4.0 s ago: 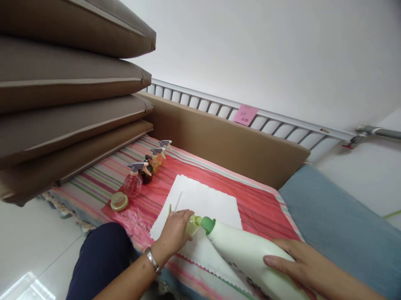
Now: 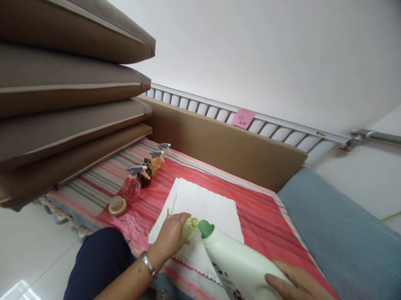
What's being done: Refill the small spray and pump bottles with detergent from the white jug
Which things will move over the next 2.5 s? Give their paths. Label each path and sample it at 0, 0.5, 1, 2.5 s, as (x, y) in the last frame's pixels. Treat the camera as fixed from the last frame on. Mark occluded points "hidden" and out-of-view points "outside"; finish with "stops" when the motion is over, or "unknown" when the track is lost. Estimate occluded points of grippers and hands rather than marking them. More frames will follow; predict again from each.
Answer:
white detergent jug with green spout: hidden (246, 261) (251, 261) (256, 258)

